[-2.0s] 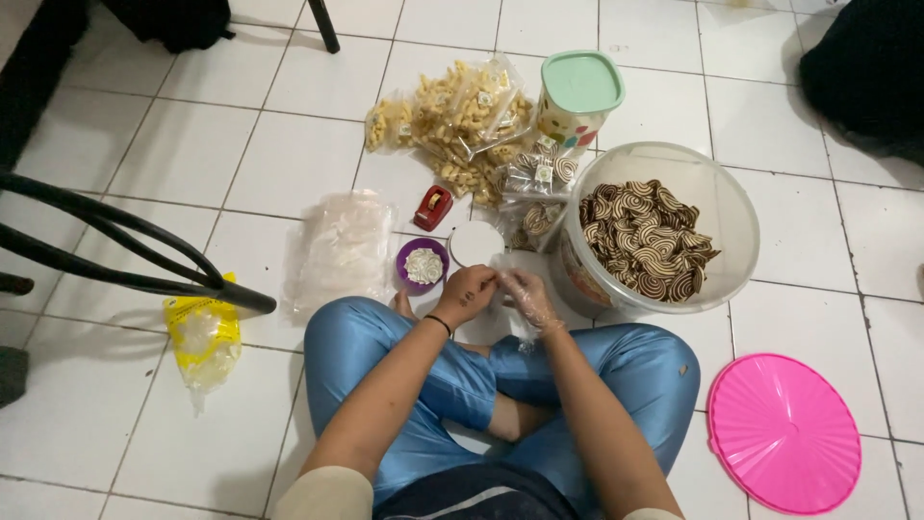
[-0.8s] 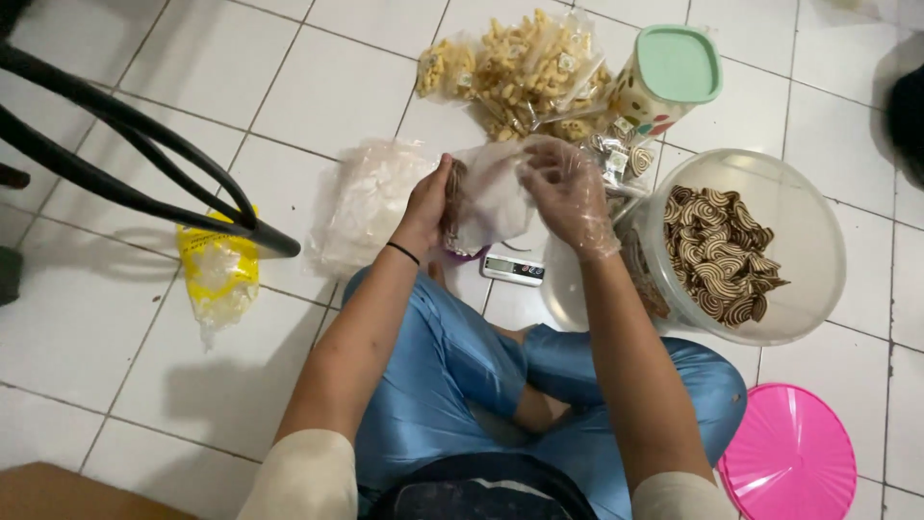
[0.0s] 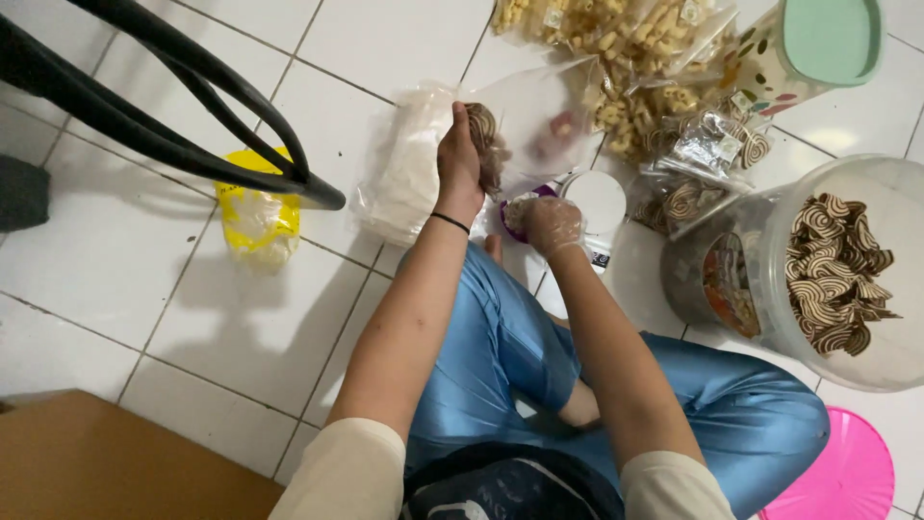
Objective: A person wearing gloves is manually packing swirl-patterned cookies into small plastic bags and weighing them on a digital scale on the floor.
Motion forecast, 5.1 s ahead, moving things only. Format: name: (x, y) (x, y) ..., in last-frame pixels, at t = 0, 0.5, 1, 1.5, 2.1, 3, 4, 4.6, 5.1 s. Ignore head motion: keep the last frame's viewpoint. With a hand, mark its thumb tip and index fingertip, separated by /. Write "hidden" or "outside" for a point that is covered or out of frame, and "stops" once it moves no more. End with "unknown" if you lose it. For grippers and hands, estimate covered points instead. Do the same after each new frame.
small clear plastic bag of swirl cookies: (508, 133) (514, 133) (524, 136) (553, 154) (565, 184) (556, 181) (566, 169) (573, 188) (574, 191)
small paper label: hidden hidden (551, 203) (661, 151) (599, 182) (548, 188) hidden (564, 192) (573, 194)
left hand: (455, 104)/(478, 122) (467, 103)/(491, 123) (476, 108)/(493, 123) (507, 115)/(525, 135) (524, 133)/(536, 167) (525, 132)/(544, 148) (524, 125)/(529, 155) (584, 147)/(569, 171) (556, 144)/(564, 158)
right hand: (538, 217)/(547, 215) (545, 213)/(539, 213) (558, 204)/(554, 195) (665, 154)/(685, 136) (603, 181)/(612, 176) (560, 186)/(569, 186) (632, 187)/(616, 173) (597, 208)/(586, 193) (578, 192)/(592, 189)

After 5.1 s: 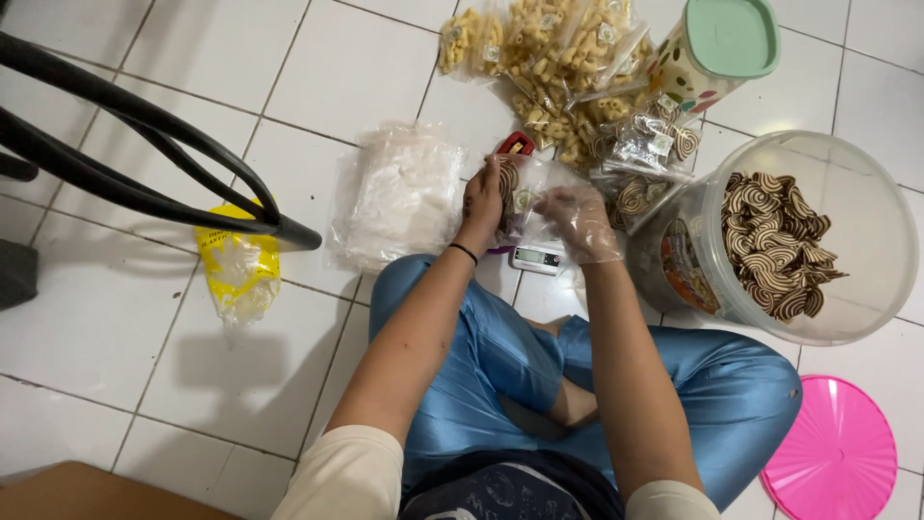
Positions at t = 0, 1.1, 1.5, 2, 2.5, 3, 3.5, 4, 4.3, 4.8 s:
small clear plastic bag of swirl cookies: (523, 196) (523, 195) (523, 199) (517, 196) (539, 227) (551, 264) (546, 224) (540, 221) (541, 221) (582, 248)
left hand: (497, 155)/(510, 169) (501, 150)/(503, 171) (481, 152)/(489, 179) (474, 147)/(477, 176) (518, 185)/(519, 206) (557, 217)/(543, 236) (508, 180)/(507, 203) (508, 178)/(505, 194) (497, 184)/(500, 197) (561, 214)/(568, 205)
right hand: (526, 197)/(541, 193) (566, 202)/(555, 187) (564, 220)/(587, 167) (553, 238)/(557, 238) (607, 235)/(646, 173) (612, 248)/(632, 207) (546, 275)/(599, 211) (594, 237)/(586, 243) (563, 251)/(569, 235) (645, 228)/(633, 237)

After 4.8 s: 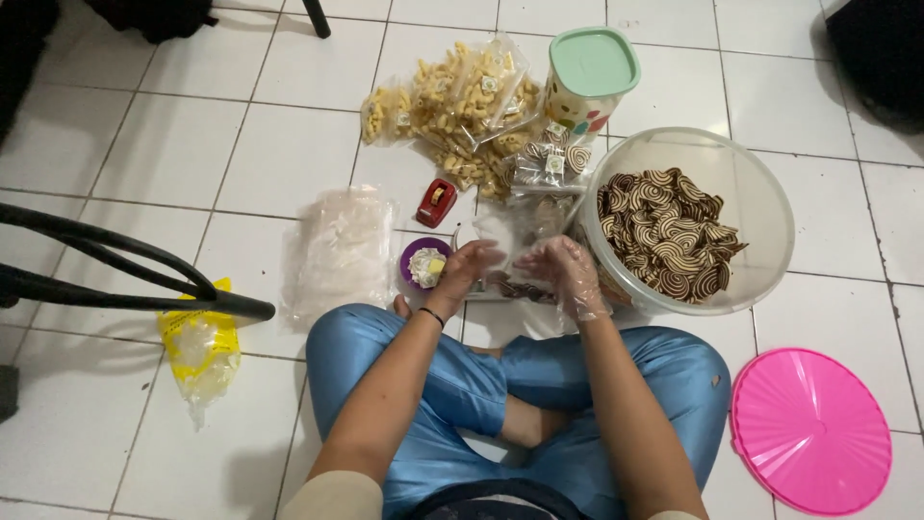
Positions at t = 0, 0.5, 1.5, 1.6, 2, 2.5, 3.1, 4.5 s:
left hand: (486, 246)/(495, 238) (486, 249)/(494, 251) (470, 252)/(481, 255) (470, 252)/(482, 255) (474, 249)/(483, 254) (473, 247)/(481, 250) (471, 245)/(476, 238) (483, 259)/(482, 250)
right hand: (550, 242)/(545, 252) (549, 243)/(537, 251) (540, 258)/(537, 261) (539, 258)/(541, 260) (543, 259)/(542, 262) (538, 254)/(538, 254) (541, 254)/(543, 249) (533, 257)/(538, 254)

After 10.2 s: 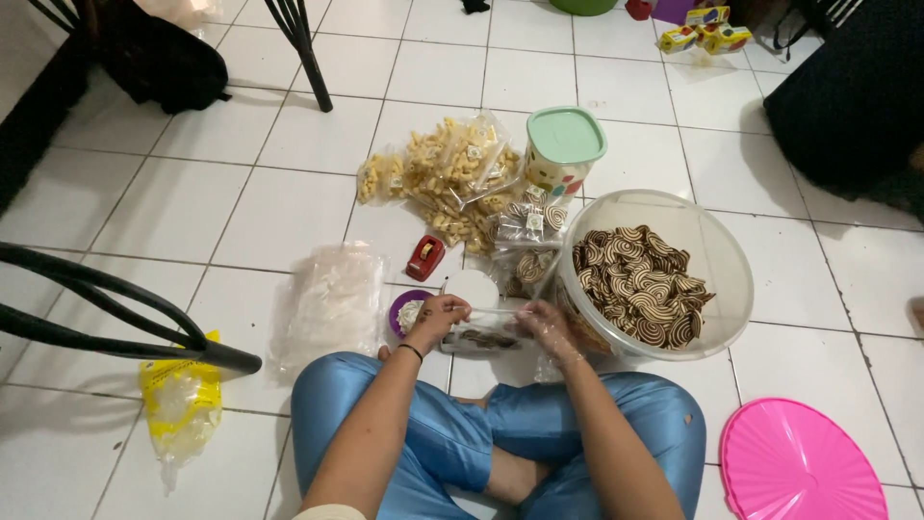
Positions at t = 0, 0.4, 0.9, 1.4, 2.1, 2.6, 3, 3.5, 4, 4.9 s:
right hand: (512, 314)/(516, 310) (516, 309)/(515, 306) (509, 318)/(512, 301) (514, 311)/(517, 309) (512, 315)/(514, 306) (513, 311)/(514, 304) (510, 315)/(510, 310) (509, 318)/(509, 313) (506, 322)/(506, 312) (494, 323)/(493, 323)

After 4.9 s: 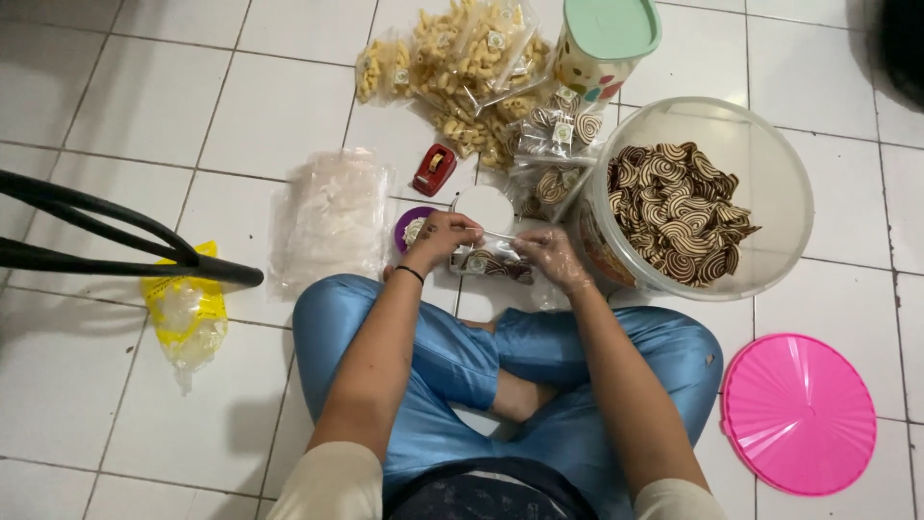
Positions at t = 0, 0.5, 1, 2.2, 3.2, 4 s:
left hand: (480, 234)/(482, 230) (428, 177)/(412, 172) (427, 177)/(429, 181) (411, 156)/(415, 151) (495, 239)/(496, 203) (496, 239)/(491, 213)

